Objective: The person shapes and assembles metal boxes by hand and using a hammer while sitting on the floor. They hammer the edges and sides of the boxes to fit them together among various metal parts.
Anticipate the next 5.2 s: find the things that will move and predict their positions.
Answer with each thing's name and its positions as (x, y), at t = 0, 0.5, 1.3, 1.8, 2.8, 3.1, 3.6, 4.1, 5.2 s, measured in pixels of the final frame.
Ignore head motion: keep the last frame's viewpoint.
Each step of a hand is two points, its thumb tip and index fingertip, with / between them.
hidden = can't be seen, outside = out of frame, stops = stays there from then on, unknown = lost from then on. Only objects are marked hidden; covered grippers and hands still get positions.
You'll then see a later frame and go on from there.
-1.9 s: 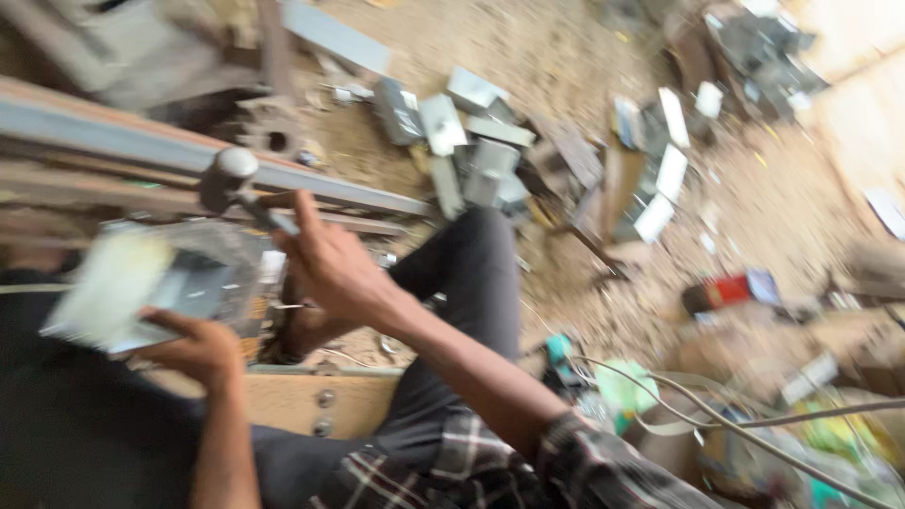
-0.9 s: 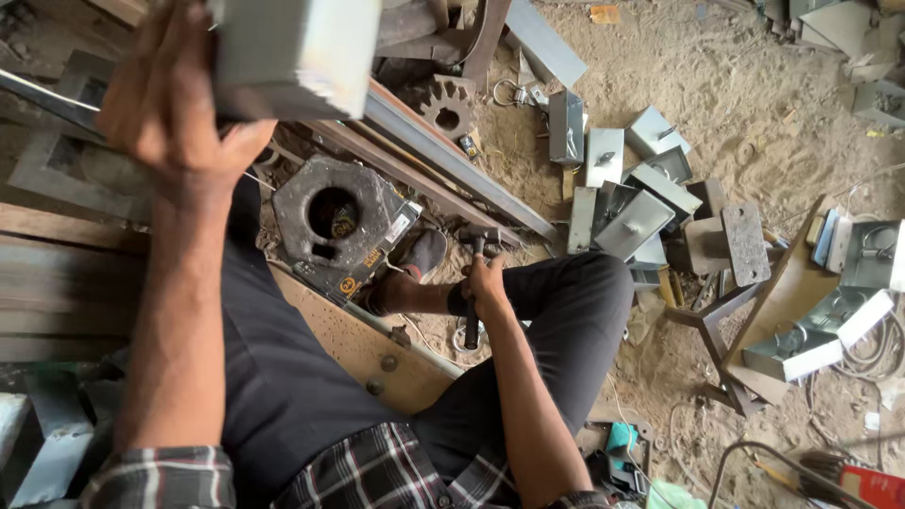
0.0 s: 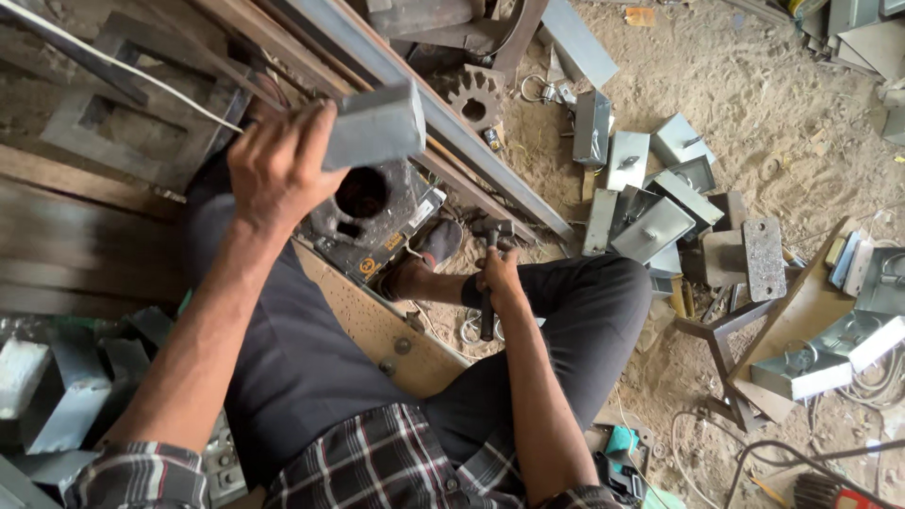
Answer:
grey sheet-metal box: (365, 130) (397, 223) (420, 224) (365, 163) (365, 165) (343, 129) (358, 169) (356, 181) (360, 195)
left hand: (345, 141)/(323, 111) (407, 242)/(383, 181) (420, 266)/(433, 201) (395, 199)/(349, 115) (390, 197)/(351, 128) (381, 159)/(315, 85) (385, 196)/(342, 127) (389, 209)/(346, 142) (370, 229)/(339, 187)

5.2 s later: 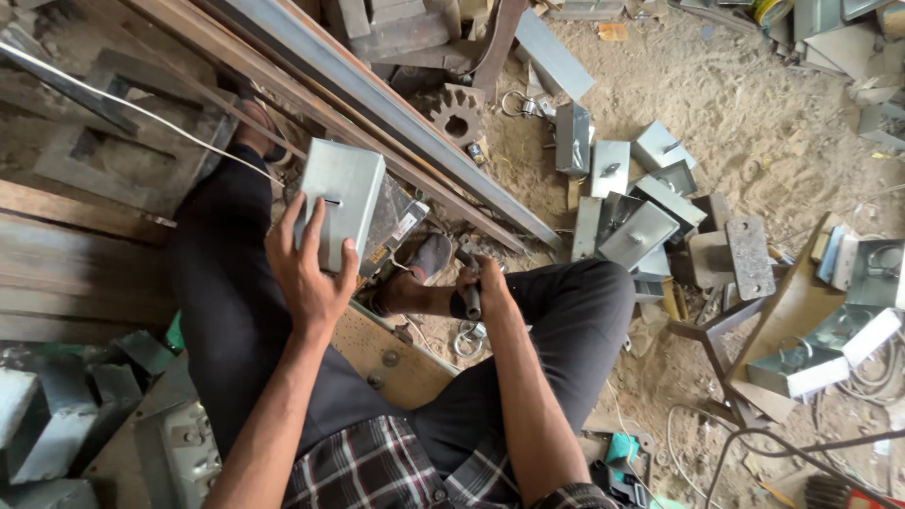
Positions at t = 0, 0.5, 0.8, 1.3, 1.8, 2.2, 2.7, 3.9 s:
grey sheet-metal box: (338, 202) (338, 198) (338, 195) (315, 172) (315, 192) (308, 194) (310, 187) (312, 186)
hammer: (471, 280) (469, 276) (474, 259) (458, 208) (383, 173) (355, 170) (354, 165) (327, 128)
left hand: (348, 235)/(317, 195) (328, 230)/(319, 193) (345, 231)/(318, 196) (359, 210)/(249, 155) (362, 224)/(257, 178) (358, 224)/(255, 179) (363, 222)/(262, 179) (364, 224)/(263, 182)
right hand: (474, 252)/(467, 258) (474, 249)/(468, 259) (475, 245)/(478, 247) (456, 215)/(490, 186) (389, 193)/(387, 151) (366, 201)/(370, 170) (367, 200)/(356, 132) (337, 162)/(333, 119)

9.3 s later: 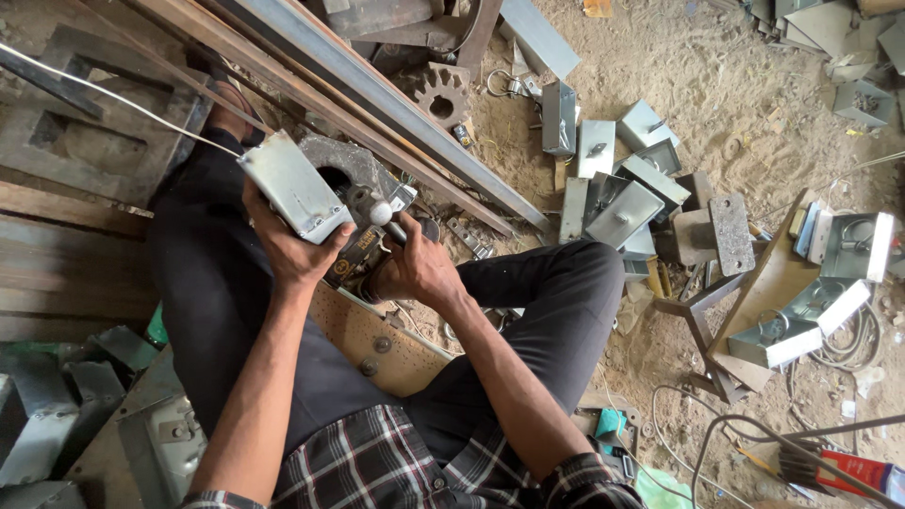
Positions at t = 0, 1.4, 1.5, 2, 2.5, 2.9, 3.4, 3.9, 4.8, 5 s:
grey sheet-metal box: (296, 187) (292, 180) (292, 181) (293, 181) (293, 180) (294, 179) (292, 183) (291, 195) (280, 172) (285, 193)
hammer: (394, 230) (394, 229) (394, 230) (395, 229) (396, 230) (397, 229) (398, 219) (406, 160) (389, 202) (404, 219)
left hand: (355, 230)/(251, 166) (350, 224)/(247, 165) (351, 225)/(247, 164) (351, 225)/(245, 166) (352, 223)/(249, 165) (356, 223)/(250, 164) (355, 220)/(249, 169) (339, 234)/(246, 171) (329, 218)/(233, 157) (313, 209)/(242, 144)
right hand: (395, 246)/(403, 213) (394, 246)/(405, 215) (394, 247)/(406, 215) (396, 245)/(406, 216) (393, 246)/(405, 215) (397, 245)/(406, 215) (398, 238)/(404, 206) (414, 184)/(421, 152) (392, 222)/(399, 189) (404, 234)/(410, 206)

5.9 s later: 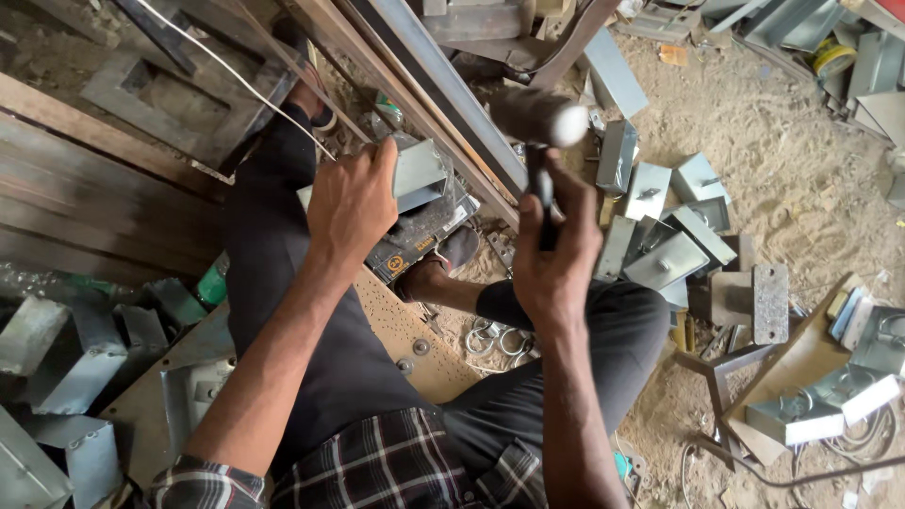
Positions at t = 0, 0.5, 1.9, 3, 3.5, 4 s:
grey sheet-metal box: (392, 180) (388, 180) (393, 156) (383, 181) (387, 179) (392, 160)
hammer: (542, 177) (482, 153) (493, 179) (475, 246) (445, 248) (447, 235)
left hand: (380, 168)/(382, 152) (377, 174)/(378, 160) (397, 164)/(371, 130) (367, 173)/(369, 144) (374, 168)/(382, 143) (415, 183)/(382, 128)
right hand: (532, 198)/(549, 172) (484, 180)/(483, 143) (492, 203)/(500, 164) (467, 264)/(471, 246) (449, 260)/(450, 236) (446, 251)/(453, 223)

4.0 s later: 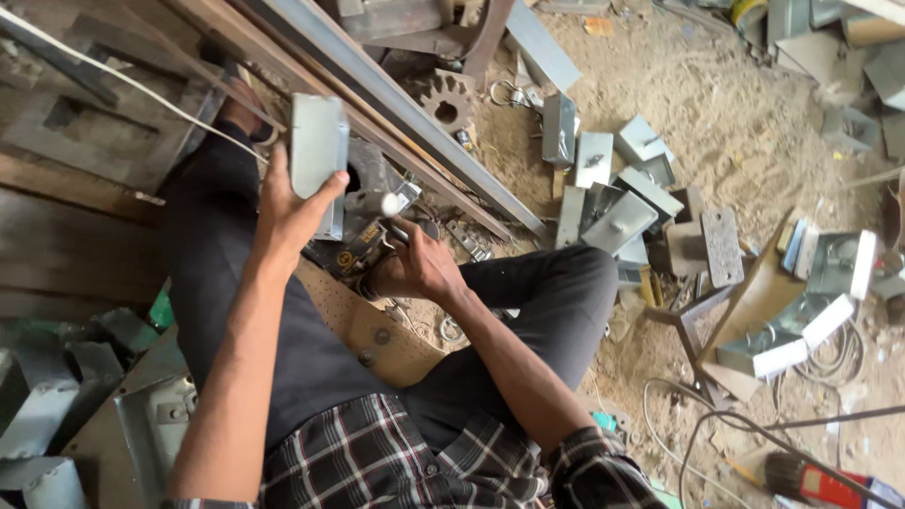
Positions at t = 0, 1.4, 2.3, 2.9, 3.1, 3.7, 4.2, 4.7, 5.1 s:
grey sheet-metal box: (320, 158) (291, 194) (292, 191) (305, 194) (307, 195) (312, 176) (351, 177) (312, 178) (262, 183)
hammer: (397, 229) (390, 225) (369, 178) (341, 163) (330, 144) (395, 216) (424, 191) (390, 211) (388, 221)
left hand: (345, 176)/(306, 129) (329, 208)/(275, 160) (312, 216)/(283, 183) (325, 217)/(293, 186) (327, 211)/(295, 186) (335, 193)/(297, 172) (383, 171)/(361, 130) (335, 185)/(282, 146) (314, 214)/(201, 182)
right hand: (398, 244)/(400, 216) (401, 245)/(393, 209) (357, 198)/(346, 152) (355, 187)/(331, 137) (341, 174)/(320, 123) (388, 247)/(378, 208) (436, 237)/(432, 179) (412, 264)/(397, 203) (394, 261)/(386, 216)

